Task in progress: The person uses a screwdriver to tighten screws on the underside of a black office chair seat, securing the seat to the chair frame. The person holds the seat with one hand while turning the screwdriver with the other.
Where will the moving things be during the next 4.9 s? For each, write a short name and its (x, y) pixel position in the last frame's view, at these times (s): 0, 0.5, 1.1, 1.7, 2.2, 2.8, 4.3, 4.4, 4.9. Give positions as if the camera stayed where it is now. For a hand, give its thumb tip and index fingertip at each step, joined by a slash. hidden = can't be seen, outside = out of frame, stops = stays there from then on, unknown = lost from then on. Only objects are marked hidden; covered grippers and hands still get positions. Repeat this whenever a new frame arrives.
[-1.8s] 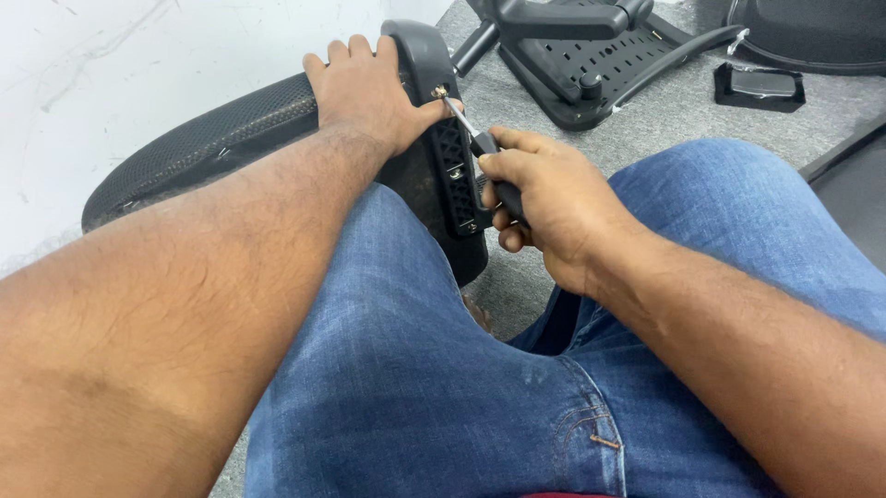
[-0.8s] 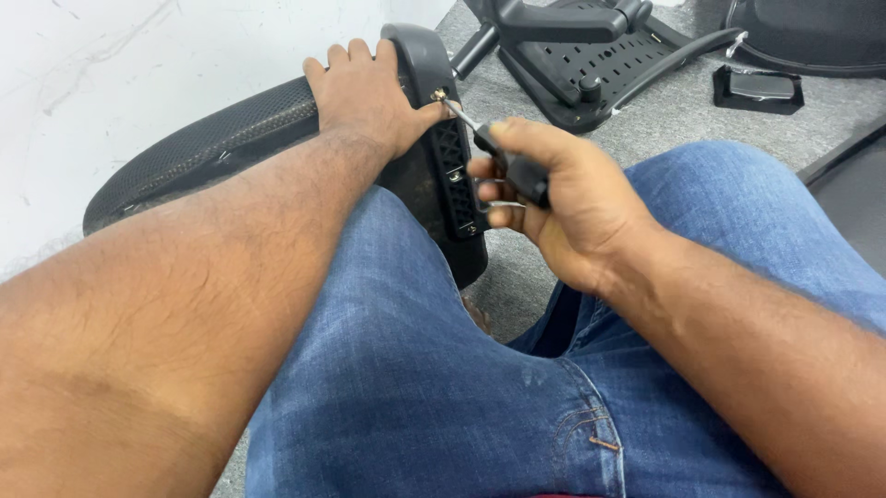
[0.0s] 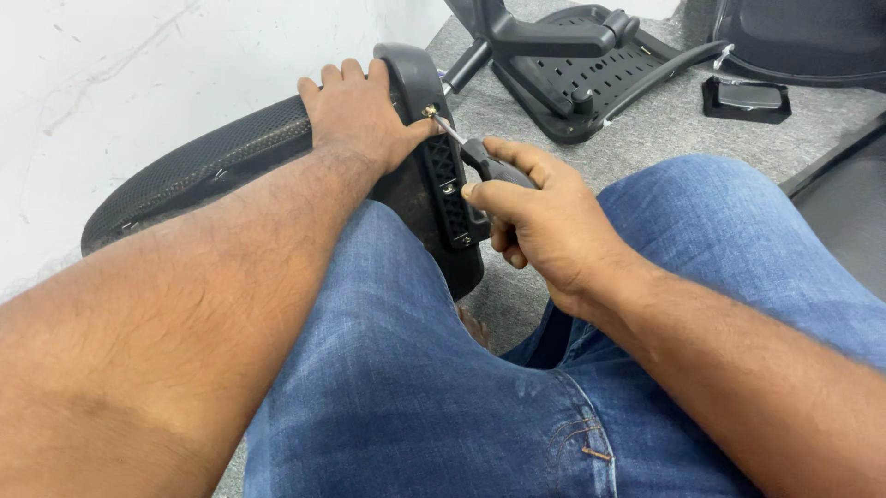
black-handled screwdriver: (480, 159) (474, 165) (476, 160) (471, 177) (469, 168) (470, 176) (489, 165) (489, 165) (479, 168)
right hand: (476, 194)/(484, 151) (464, 213)/(483, 150) (464, 206)/(480, 156) (474, 241)/(490, 162) (454, 225)/(477, 143) (472, 238)/(482, 157) (513, 153)/(492, 169) (510, 151)/(486, 160) (486, 181)/(482, 149)

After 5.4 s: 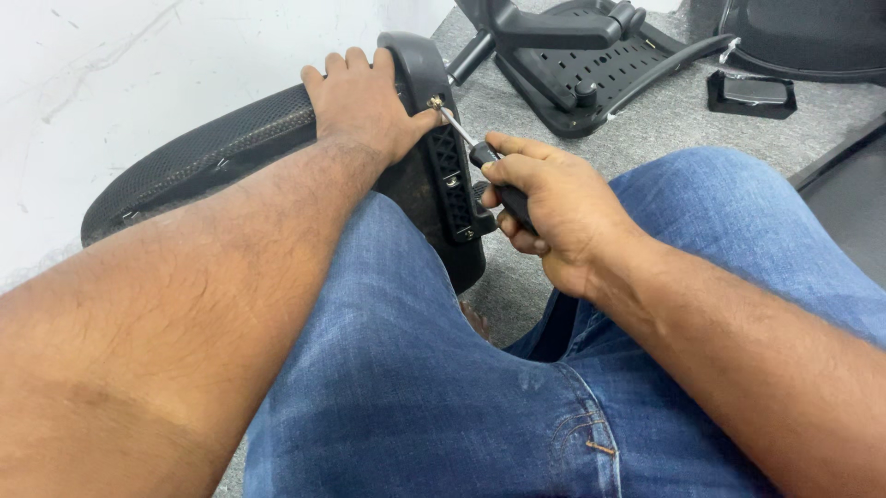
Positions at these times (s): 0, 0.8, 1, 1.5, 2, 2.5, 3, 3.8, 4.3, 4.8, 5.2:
black-handled screwdriver: (486, 159) (485, 163) (500, 156) (489, 155) (485, 157) (487, 161) (489, 162) (513, 136) (485, 140) (484, 149) (481, 154)
right hand: (491, 173)/(488, 139) (486, 198)/(506, 141) (529, 137)/(501, 162) (489, 179)/(489, 138) (488, 187)/(489, 148) (486, 191)/(495, 146) (484, 186)/(493, 138) (566, 94)/(501, 120) (501, 143)/(489, 124) (483, 179)/(492, 134) (476, 197)/(485, 141)

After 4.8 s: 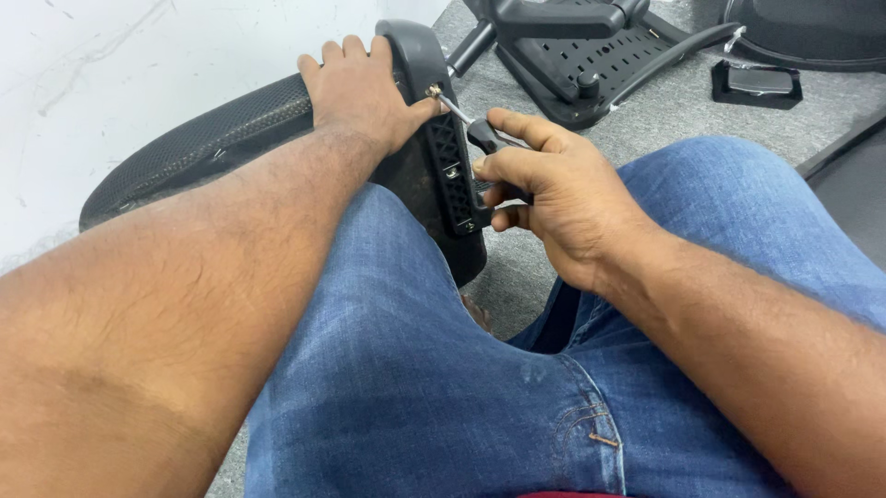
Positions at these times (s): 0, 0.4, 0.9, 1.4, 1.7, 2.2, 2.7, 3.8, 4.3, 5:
black-handled screwdriver: (485, 138) (481, 143) (485, 142) (483, 144) (481, 148) (483, 150) (479, 153) (492, 148) (483, 155) (484, 161)
right hand: (483, 169)/(492, 123) (476, 187)/(485, 130) (482, 176)/(489, 125) (471, 185)/(478, 134) (475, 205)/(487, 133) (480, 208)/(491, 134) (485, 210)/(488, 124) (505, 129)/(482, 147) (483, 168)/(480, 141) (480, 188)/(483, 131)

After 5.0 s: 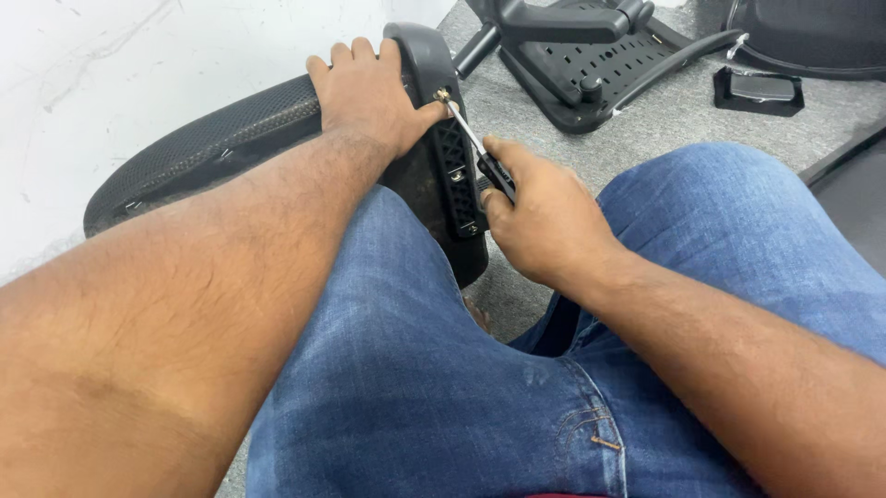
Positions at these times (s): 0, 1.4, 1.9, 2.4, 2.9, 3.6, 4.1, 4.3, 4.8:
left hand: (440, 112)/(382, 52) (442, 113)/(381, 52) (443, 113)/(382, 54) (442, 112)/(381, 51) (446, 113)/(382, 53) (441, 115)/(384, 51) (441, 113)/(383, 52) (437, 114)/(381, 43) (434, 119)/(423, 21)
right hand: (484, 191)/(488, 135) (516, 152)/(492, 166) (496, 186)/(487, 173) (493, 191)/(505, 143) (506, 196)/(504, 132) (496, 167)/(481, 184) (517, 168)/(490, 190) (489, 168)/(479, 186) (517, 149)/(489, 168)

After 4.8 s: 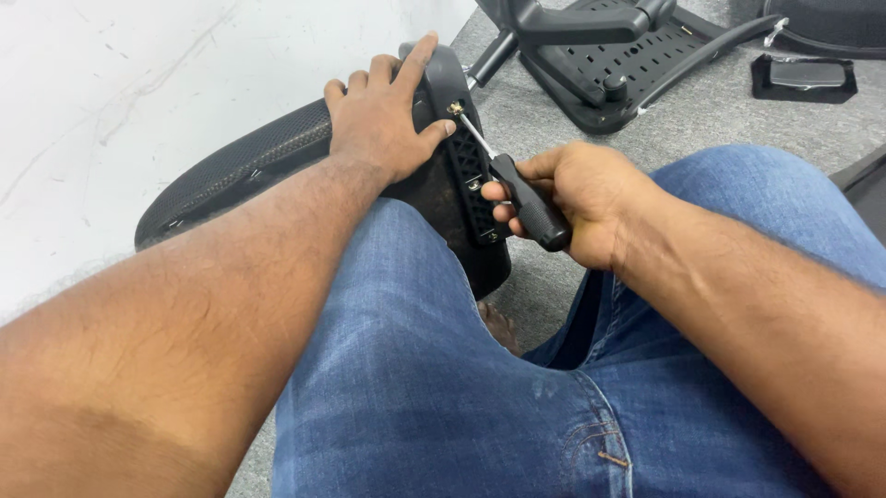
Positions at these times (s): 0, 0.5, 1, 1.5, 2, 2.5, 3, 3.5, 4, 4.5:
brass screw: (454, 108) (455, 110) (458, 111) (464, 110) (469, 110) (467, 113) (467, 107) (464, 108) (469, 109) (475, 101)
left hand: (446, 132)/(431, 39) (454, 129)/(431, 41) (469, 127)/(428, 35) (452, 133)/(473, 109) (463, 123)/(475, 110) (470, 128)/(466, 112) (459, 121)/(470, 108) (466, 121)/(462, 109) (476, 122)/(465, 105) (479, 115)/(471, 106)
right hand: (525, 161)/(498, 179) (516, 162)/(496, 177) (511, 148)/(489, 174) (497, 160)/(492, 179) (512, 150)/(485, 167) (492, 164)/(483, 166) (521, 152)/(494, 169) (519, 158)/(495, 175) (518, 161)/(496, 177) (509, 161)/(489, 177)

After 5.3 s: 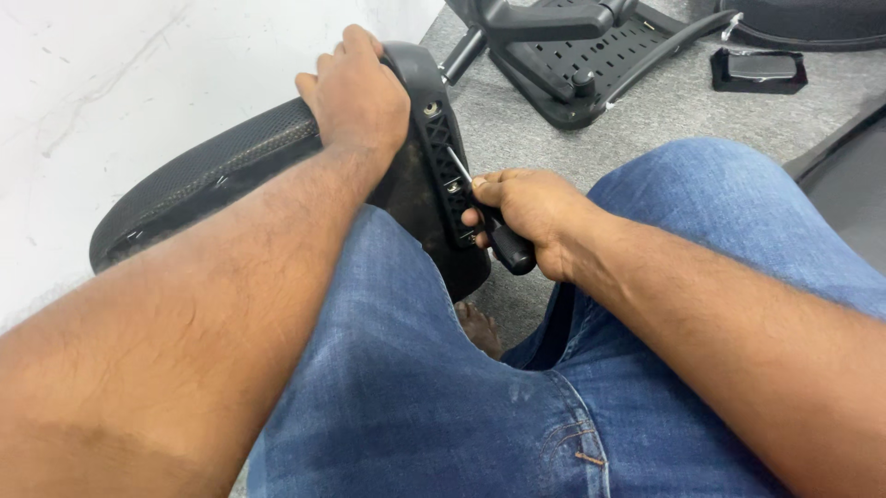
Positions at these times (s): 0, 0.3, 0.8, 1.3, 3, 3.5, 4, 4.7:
black-handled screwdriver: (485, 208) (488, 211) (484, 197) (489, 229) (444, 246) (427, 262) (413, 280) (440, 376)
black office chair seat with armrest: (302, 163) (365, 172) (351, 178) (361, 177) hidden hidden (266, 220) (345, 285)
left hand: (376, 67)/(375, 50) (365, 67)/(364, 65) (428, 139)/(375, 68) (428, 138)/(380, 90) unknown
right hand: (479, 184)/(461, 197) (479, 184)/(464, 200) (475, 188)/(463, 206) (480, 231)/(476, 248) (421, 262)/(417, 248) (411, 284)/(409, 264) (390, 269)/(371, 267) (377, 351)/(375, 375)

